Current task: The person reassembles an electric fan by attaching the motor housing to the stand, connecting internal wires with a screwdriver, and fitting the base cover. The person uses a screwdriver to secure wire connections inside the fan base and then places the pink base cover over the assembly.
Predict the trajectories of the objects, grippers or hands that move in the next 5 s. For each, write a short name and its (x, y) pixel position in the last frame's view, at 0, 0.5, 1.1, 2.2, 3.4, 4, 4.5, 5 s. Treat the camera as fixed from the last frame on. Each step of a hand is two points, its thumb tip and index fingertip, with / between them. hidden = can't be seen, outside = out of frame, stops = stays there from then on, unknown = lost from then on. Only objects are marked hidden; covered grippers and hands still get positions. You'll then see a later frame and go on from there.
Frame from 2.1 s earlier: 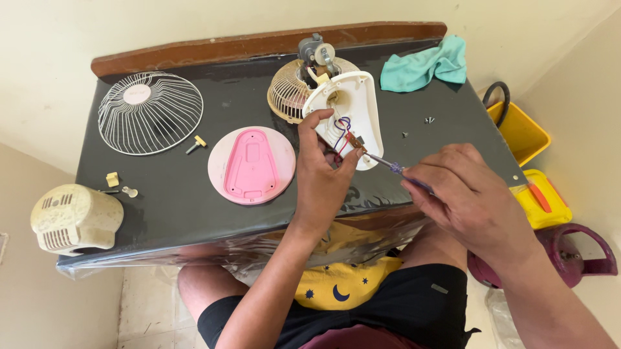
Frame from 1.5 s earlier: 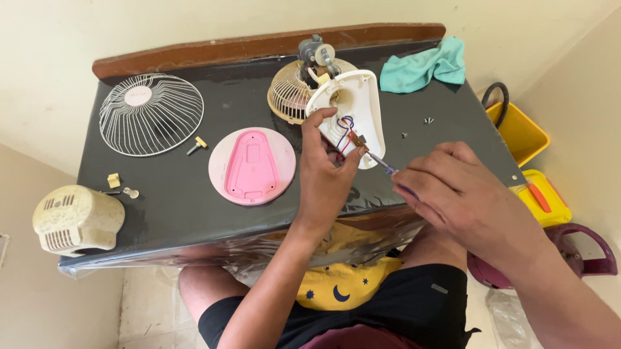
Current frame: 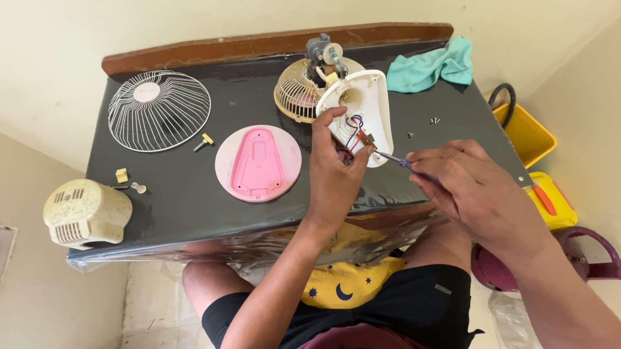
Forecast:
blue-handled screwdriver: (408, 165) (403, 163) (395, 161) (401, 173) (403, 173) (463, 150) (394, 157) (416, 160)
left hand: (368, 147)/(343, 110) (370, 147)/(344, 111) (369, 148)/(345, 111) (370, 147)/(345, 114) (360, 139)/(343, 114) (361, 143)/(345, 115) (363, 151)/(351, 115) (364, 152)/(355, 115)
right hand: (412, 183)/(419, 166) (410, 188)/(414, 171) (405, 187)/(406, 169) (394, 192)/(411, 169) (405, 187)/(409, 170) (463, 140)/(456, 136) (374, 155)/(385, 137) (376, 150)/(384, 140)

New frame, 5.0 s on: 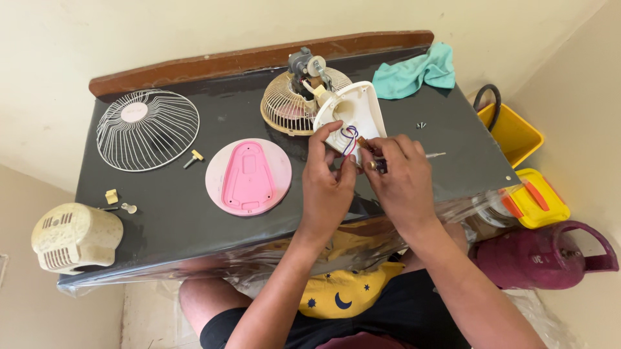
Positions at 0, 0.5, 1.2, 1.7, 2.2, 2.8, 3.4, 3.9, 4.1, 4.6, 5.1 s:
white table fan body with motor and rear grille: (334, 105) (331, 103) (321, 104) (321, 101) (319, 101) (316, 100) (319, 100) (322, 101) stops
blue-handled screwdriver: (403, 161) (403, 160) (419, 161) (417, 169) (401, 164) (398, 171) (395, 171) (380, 166) (386, 165) (385, 170) (395, 167)
left hand: (352, 156)/(340, 120) (352, 152)/(336, 125) (347, 144)/(322, 124) (345, 139)/(322, 118) (345, 140)/(322, 121) (343, 139)/(320, 119) (344, 139)/(323, 119) (348, 140)/(330, 119) (349, 139)/(333, 119) stops
right hand: (363, 154)/(370, 143) (362, 156)/(368, 146) (410, 156)/(403, 143) (422, 176)/(427, 162) (405, 170)/(409, 161) (400, 178)/(406, 168) (393, 178)/(400, 167) (389, 185)/(384, 158) (414, 185)/(384, 150) (390, 193)/(390, 170) (401, 184)/(408, 166)

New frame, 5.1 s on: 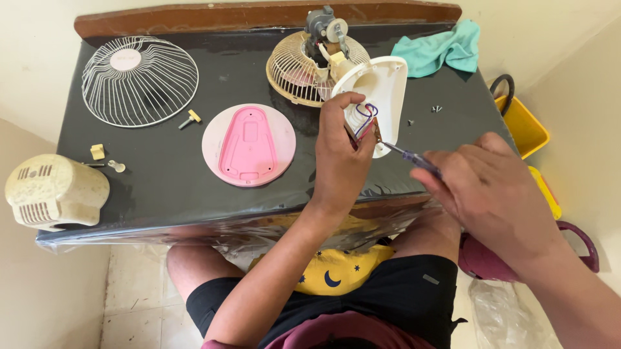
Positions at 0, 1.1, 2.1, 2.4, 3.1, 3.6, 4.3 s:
white table fan body with motor and rear grille: (348, 77) (349, 79) (344, 78) (343, 80) (338, 84) (340, 92) (334, 101)
blue-handled screwdriver: (417, 160) (409, 166) (408, 173) (406, 175) (415, 173) (437, 156) (425, 169)
left hand: (371, 124)/(358, 98) (368, 127)/(358, 102) (365, 127)/(351, 102) (364, 129)/(349, 105) (356, 137)/(342, 115) (354, 148)/(337, 125) (346, 162)/(327, 141)
right hand: (421, 179)/(434, 161) (413, 187)/(416, 165) (413, 191)/(419, 173) (405, 189)/(414, 174) (419, 184)/(419, 166) (443, 169)/(446, 147) (435, 181)/(437, 165)

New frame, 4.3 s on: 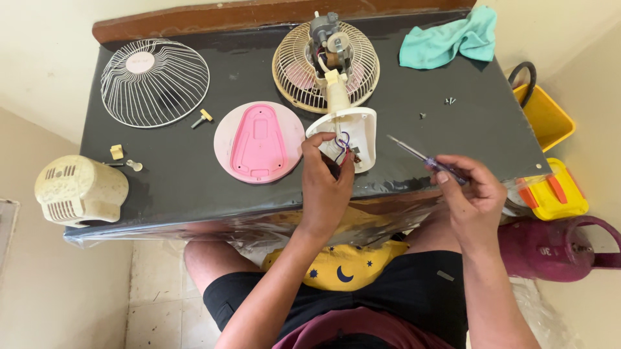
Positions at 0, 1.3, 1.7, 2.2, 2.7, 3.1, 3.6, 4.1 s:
blue-handled screwdriver: (431, 162) (390, 143) stops
grey power cord: hidden hidden (320, 230) (341, 216) (346, 180) (325, 209) (317, 190) (264, 64)
left hand: (350, 157)/(330, 137) (320, 237)/(315, 220) (319, 232)/(318, 220) (341, 263)/(337, 246) (356, 236)/(328, 207) (312, 244)/(317, 230) (259, 255)/(268, 250) (217, 132)/(213, 111)
right hand: (440, 173)/(442, 158) (358, 231)/(356, 216) (329, 231)/(331, 219) (343, 229)/(344, 217) (345, 193)/(348, 168) (334, 209)/(319, 191) (389, 116)/(390, 105) (341, 153)/(346, 143)

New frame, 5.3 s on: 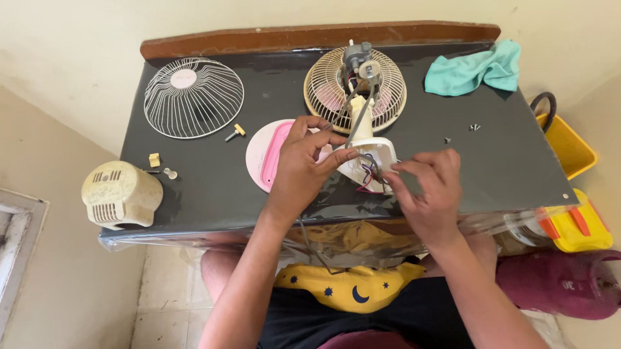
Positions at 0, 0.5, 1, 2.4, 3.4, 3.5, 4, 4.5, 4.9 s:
white table fan body with motor and rear grille: (362, 120) (366, 120) (380, 105) stops
grey power cord: (364, 107) (379, 92) (394, 72) (398, 72) (402, 76) (403, 76) (402, 78) (395, 71) (401, 76)
left hand: (355, 155)/(347, 139) (371, 141)/(358, 132) (383, 117)/(370, 108) (391, 115)/(379, 110) (395, 120)/(382, 112) (395, 120)/(382, 113) (397, 121)/(384, 114) (389, 115)/(378, 109) (395, 121)/(382, 111)
right hand: (383, 175)/(400, 165) (385, 200)/(412, 157) (408, 192)/(423, 171) (395, 189)/(385, 181) (409, 173)/(407, 164) (409, 171)/(408, 162) (396, 157)/(395, 150) (395, 163)/(403, 150) (390, 155)/(410, 146)

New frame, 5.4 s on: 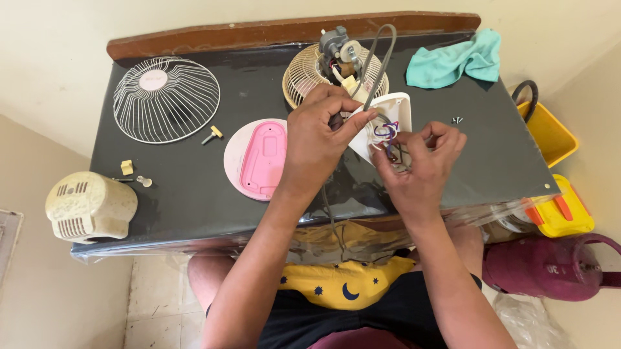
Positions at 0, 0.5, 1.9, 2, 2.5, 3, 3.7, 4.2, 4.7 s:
grey power cord: (378, 68) (376, 64) (332, 135) (332, 139) (339, 188) (320, 139) (336, 192) (339, 202) (341, 187)
left hand: (373, 116)/(359, 107) (372, 112)/(357, 104) (337, 139)/(338, 131) (336, 150)/(333, 124) (348, 191)/(352, 166) (347, 173)/(333, 171) (357, 162)/(358, 132) (356, 172)/(349, 143) (341, 168)/(342, 145)
right hand: (376, 150)/(396, 139) (387, 165)/(408, 158) (374, 112)/(393, 105) (374, 113)/(393, 106) (375, 123)/(394, 117) (380, 133)/(397, 125) (375, 139)/(399, 127) (376, 137)/(398, 128) (381, 136)/(404, 127)

